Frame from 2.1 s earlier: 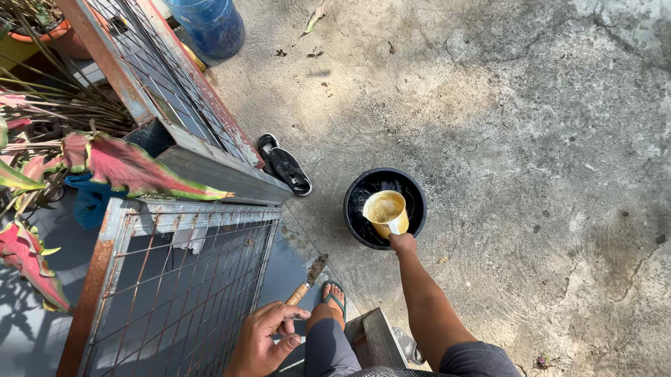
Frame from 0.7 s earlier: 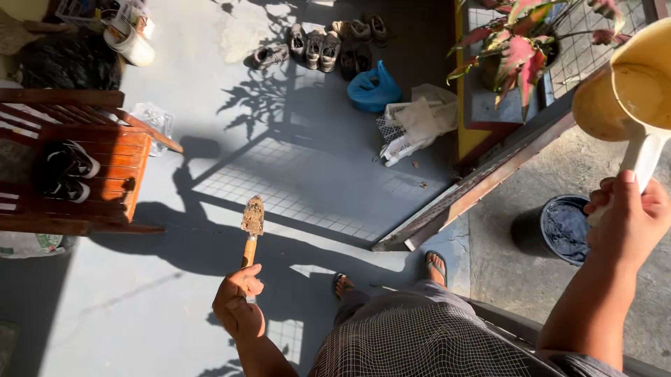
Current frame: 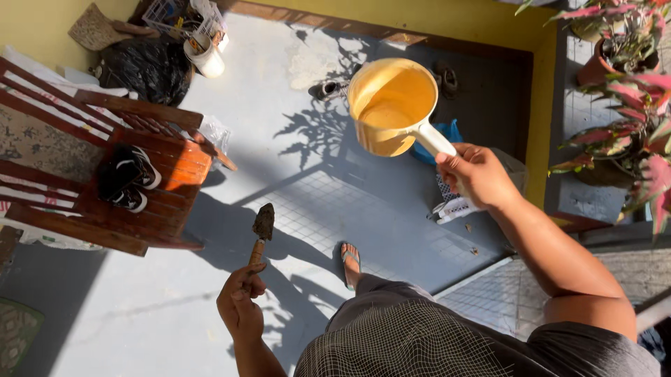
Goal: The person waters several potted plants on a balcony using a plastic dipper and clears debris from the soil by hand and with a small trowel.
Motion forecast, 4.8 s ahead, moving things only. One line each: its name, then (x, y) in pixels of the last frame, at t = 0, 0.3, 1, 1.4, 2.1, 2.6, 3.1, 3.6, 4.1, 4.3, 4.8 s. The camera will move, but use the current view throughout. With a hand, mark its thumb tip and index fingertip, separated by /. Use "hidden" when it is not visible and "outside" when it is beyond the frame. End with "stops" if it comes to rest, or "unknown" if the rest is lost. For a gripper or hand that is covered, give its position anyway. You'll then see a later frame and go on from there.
yellow plastic dipper with white handle: (395, 109) (343, 81) outside outside outside outside stops
small trowel with wooden handle: (260, 239) (208, 179) outside outside outside outside outside outside outside outside outside
left hand: (232, 290)/(259, 266) (186, 219)/(210, 206) outside outside outside outside outside outside outside outside outside
right hand: (438, 157)/(436, 161) (375, 133)/(374, 137) (349, 43)/(356, 54) outside outside outside outside outside outside outside outside

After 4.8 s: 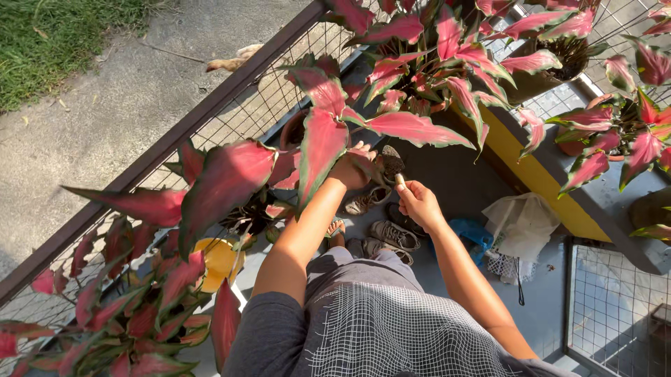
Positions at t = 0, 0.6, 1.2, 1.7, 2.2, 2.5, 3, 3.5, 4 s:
small trowel with wooden handle: (396, 175) (395, 170) (377, 138) (379, 126) (381, 113) (383, 105) (380, 123) (375, 116) (377, 115)
left hand: (368, 174)/(373, 154) (361, 140)/(362, 128) (349, 211)/(349, 214) (380, 170)/(386, 162) (367, 125)/(348, 109) (352, 100)/(336, 92) (359, 101)/(339, 90) (365, 108)/(343, 93) (367, 109)/(345, 92)
right hand: (398, 187)/(396, 191) (396, 182)/(393, 186) (375, 147)/(377, 147) (356, 149)/(360, 146) (369, 151)/(362, 132) (401, 115)/(394, 99) (388, 129)/(385, 122) (382, 114)/(381, 108) (388, 113)/(389, 109)

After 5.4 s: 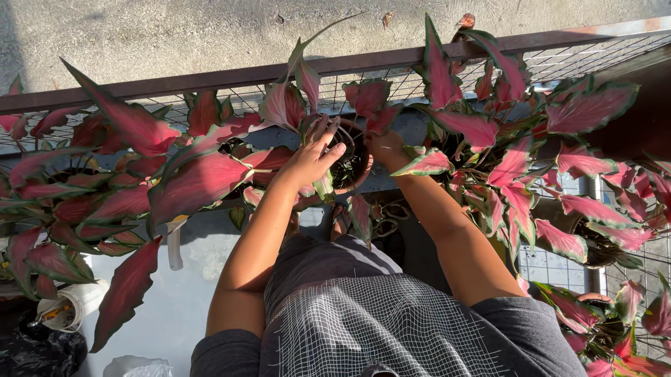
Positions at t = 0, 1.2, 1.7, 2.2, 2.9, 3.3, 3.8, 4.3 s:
small trowel with wooden handle: (362, 129) (369, 141) (371, 138) (371, 144) (380, 156) stops
left hand: (341, 150)/(337, 120) (350, 152)/(342, 120) (351, 153)/(344, 121) (350, 152)/(343, 121) (351, 156)/(344, 125) stops
right hand: (364, 144)/(366, 129) (371, 147)/(375, 146) (352, 150)/(357, 142) (370, 156)/(381, 157) (362, 175)/(361, 166) (337, 179)/(353, 162) (341, 171)/(351, 162) (354, 168)/(357, 165)

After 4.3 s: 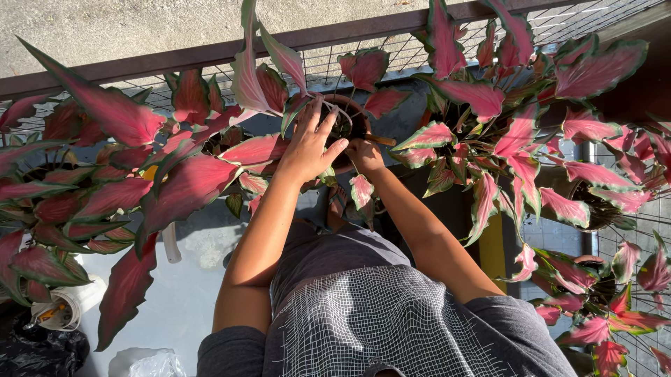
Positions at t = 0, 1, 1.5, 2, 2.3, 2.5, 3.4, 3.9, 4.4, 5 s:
small trowel with wooden handle: (375, 139) (368, 123) (372, 124) (369, 130) (365, 139) (356, 145) (349, 152) (348, 164) (349, 159) (346, 157)
right hand: (347, 151)/(349, 148) (366, 137)/(356, 127) (363, 139)/(364, 108) (367, 150)/(370, 142) (363, 148)/(372, 140) (359, 158)/(369, 151) (356, 145)/(342, 127) (350, 165)/(358, 168) (334, 167)/(343, 168) (329, 159)/(334, 159)

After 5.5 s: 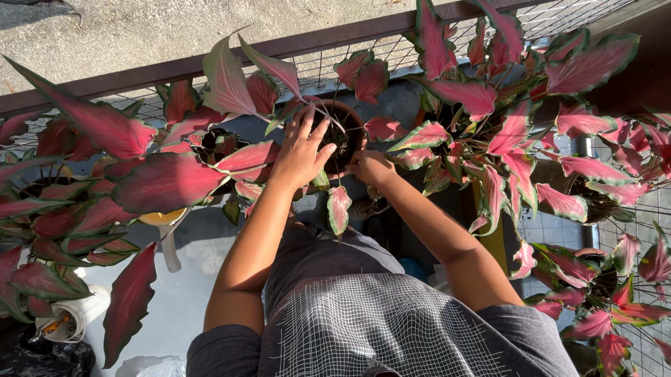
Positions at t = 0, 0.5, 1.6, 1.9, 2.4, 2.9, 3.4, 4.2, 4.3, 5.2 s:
small trowel with wooden handle: (351, 160) (350, 159) hidden hidden (366, 153) (357, 119) (352, 118) (344, 119) (346, 121) (363, 135)
left hand: (333, 146)/(328, 118) (335, 146)/(331, 118) (354, 170)/(350, 155) (391, 158)/(394, 139) (320, 81)/(295, 74) (306, 105)/(285, 102) (306, 106)/(291, 95) (306, 103)/(296, 92) (307, 103)/(296, 92) (312, 100)/(302, 87)
right hand: (350, 169)/(353, 165) (352, 167)/(353, 163) (376, 167)/(372, 148) (370, 176)/(370, 161) (372, 167)/(372, 155) (359, 121)/(360, 116) (357, 121)/(356, 113) (351, 121)/(349, 115) (356, 124)/(352, 118) (364, 130)/(369, 129)

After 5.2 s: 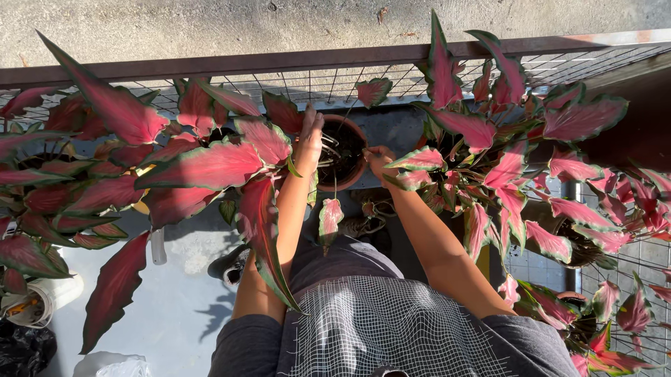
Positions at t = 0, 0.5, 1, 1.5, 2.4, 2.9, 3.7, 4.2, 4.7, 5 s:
small trowel with wooden handle: (363, 154) (357, 156) (357, 151) (348, 136) (360, 169) (362, 168) (361, 174) (364, 172) (360, 172) hidden
left hand: (319, 116)/(310, 101) (320, 115)/(312, 101) (318, 115)/(311, 101) (317, 114)/(310, 101) (356, 135)/(360, 125) (356, 162)/(345, 148) (353, 154)/(332, 140) (342, 145)/(330, 136) (339, 148)/(331, 140) (360, 184)/(361, 171)
right hand: (365, 150)/(370, 148) (356, 152)/(364, 138) (364, 152)/(366, 147) (352, 140)/(350, 131) (363, 183)/(367, 172) (370, 180)/(365, 177) (370, 184)/(368, 184) (370, 180)/(368, 179) (365, 188)/(369, 179) (363, 190)/(366, 183)

